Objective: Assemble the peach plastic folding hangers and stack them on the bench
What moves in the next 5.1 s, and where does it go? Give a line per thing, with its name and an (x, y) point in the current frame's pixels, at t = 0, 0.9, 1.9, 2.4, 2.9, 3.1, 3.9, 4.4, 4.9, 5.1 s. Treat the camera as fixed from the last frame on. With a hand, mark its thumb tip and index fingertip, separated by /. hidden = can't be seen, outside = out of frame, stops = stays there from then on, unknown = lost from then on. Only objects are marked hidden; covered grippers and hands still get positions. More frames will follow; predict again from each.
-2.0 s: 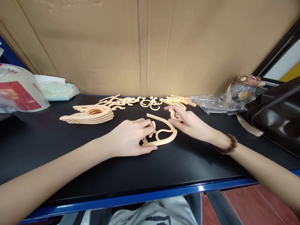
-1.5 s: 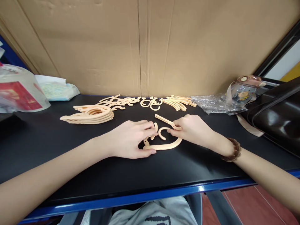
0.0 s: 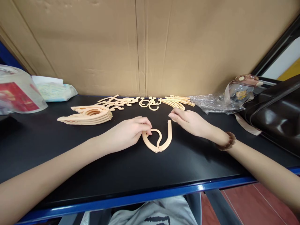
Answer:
peach folding hanger: (158, 145) (133, 130) (129, 126) (127, 127) (127, 129) (126, 130) (127, 129) (128, 129) (144, 127) (146, 129)
peach hanger end piece: hidden (169, 122) (168, 138) (163, 138) (164, 141) (163, 144) (171, 138) (171, 137) (173, 123) (175, 125)
left hand: (141, 130)/(150, 138) (158, 144)/(159, 144) (161, 141)/(152, 139) (162, 143)/(152, 141) (163, 143)/(154, 143) (163, 145)/(155, 145) (161, 141)/(162, 140) (160, 141)/(161, 140) (149, 136)/(158, 135) (152, 137)/(162, 136)
right hand: (170, 115)/(173, 119) (167, 116)/(167, 123) (164, 135)/(176, 143) (163, 142)/(174, 152) (164, 146)/(180, 154) (164, 148)/(180, 156) (164, 147)/(170, 142) (165, 144)/(169, 141) (179, 124)/(173, 128) (177, 121)/(176, 124)

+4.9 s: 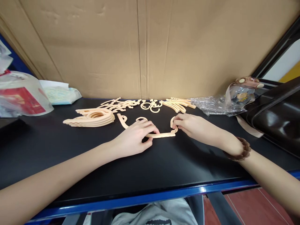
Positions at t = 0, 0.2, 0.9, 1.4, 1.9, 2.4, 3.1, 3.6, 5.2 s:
peach folding hanger: (146, 129) (148, 131) (157, 133) (158, 135) (160, 137) (155, 136) (143, 120) (84, 104) (92, 112)
left hand: (151, 138)/(159, 137) (154, 138)/(164, 138) (132, 127)/(151, 120) (138, 128)/(146, 119) (153, 144)/(159, 122) (156, 148)/(155, 121) (148, 134)/(151, 116) (88, 107)/(94, 93) (96, 121)/(104, 100)
right hand: (180, 126)/(174, 130) (179, 123)/(177, 126) (179, 126)/(165, 126) (169, 129)/(165, 125) (168, 150)/(154, 128) (166, 145)/(159, 125) (165, 129)/(163, 117) (169, 122)/(167, 120) (168, 132)/(163, 128)

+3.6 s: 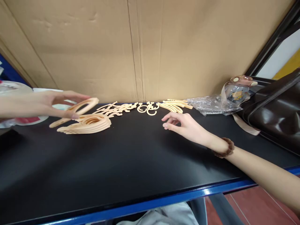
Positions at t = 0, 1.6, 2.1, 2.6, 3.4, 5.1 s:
peach folding hanger: (77, 111) (85, 119) (86, 119) (87, 119) (83, 120) (83, 120)
left hand: (81, 114)/(88, 99) (90, 128)/(98, 105) (90, 126)/(98, 105) (91, 125)/(95, 107) (123, 107)/(123, 102) (148, 114)/(147, 122)
right hand: (164, 126)/(162, 123) (164, 135)/(160, 131) stops

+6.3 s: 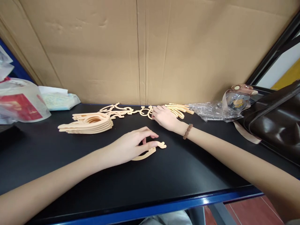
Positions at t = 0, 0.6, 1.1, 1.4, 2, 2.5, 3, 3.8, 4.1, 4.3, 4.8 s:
peach hanger hook: (150, 115) (152, 110) (157, 127) (155, 129) (155, 132) (154, 133) (156, 135) (159, 139) (157, 128) (156, 124) (160, 134)
peach hanger arm piece: hidden hidden hidden hidden hidden hidden (169, 119) (161, 134) (158, 135) stops
peach hanger arm piece: hidden hidden hidden hidden hidden hidden (168, 122) (162, 136) (159, 137) stops
left hand: (157, 145)/(159, 139) (144, 148)/(144, 151) (150, 155)/(149, 151) (146, 133)/(154, 129) (149, 132)/(148, 133) (148, 131)/(146, 134) (150, 138)/(150, 139) (154, 141)/(157, 142) (157, 133)/(157, 136) (155, 132)/(156, 133) (157, 136)/(159, 136)
right hand: (153, 116)/(154, 117) (158, 112)/(155, 114) (160, 134)/(161, 139) (160, 135)/(160, 139) (166, 123)/(163, 120) (177, 118)/(178, 116) (174, 122)/(173, 122) (164, 132)/(158, 129) (160, 136)/(157, 133) (158, 137)/(157, 138) (163, 126)/(157, 127)

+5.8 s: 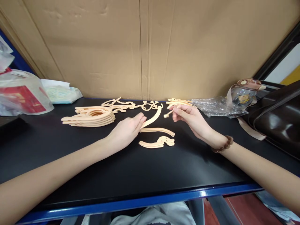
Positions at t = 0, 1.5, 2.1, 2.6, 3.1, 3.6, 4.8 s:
peach hanger hook: (170, 112) (158, 128) (168, 117) (167, 120) (165, 123) stops
peach hanger arm piece: (152, 119) (153, 134) (149, 129) (136, 128) (132, 132) stops
left hand: (145, 120)/(139, 127) (158, 136)/(147, 138) (158, 132)/(145, 134) (152, 133)/(149, 134) (155, 139)/(150, 144) (158, 138)/(155, 137) (157, 136)/(155, 135)
right hand: (173, 109)/(174, 116) (161, 128)/(158, 136) (168, 113)/(165, 121) (166, 118)/(163, 111) (165, 120)/(160, 122) (164, 125)/(159, 126) (162, 139)/(157, 131)

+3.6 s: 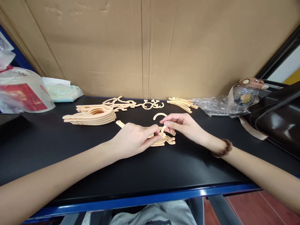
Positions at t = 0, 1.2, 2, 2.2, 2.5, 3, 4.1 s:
peach hanger hook: (164, 123) (164, 122) (166, 125) (167, 124) (167, 124) (168, 122) (168, 127)
peach hanger arm piece: (134, 131) (133, 131) (134, 131) (135, 131) (134, 131) (134, 129) (139, 134)
left hand: (160, 137)/(156, 136) (158, 135)/(156, 134) (159, 138)/(156, 137) (159, 137)/(156, 137) (160, 138)/(156, 137) (155, 132)/(148, 135) (164, 145)/(149, 144)
right hand: (165, 124)/(161, 125) (163, 137)/(158, 130) (164, 142)/(161, 135) (164, 141)/(161, 134) (163, 142)/(161, 135) (162, 140)/(163, 132) (161, 145)/(163, 136)

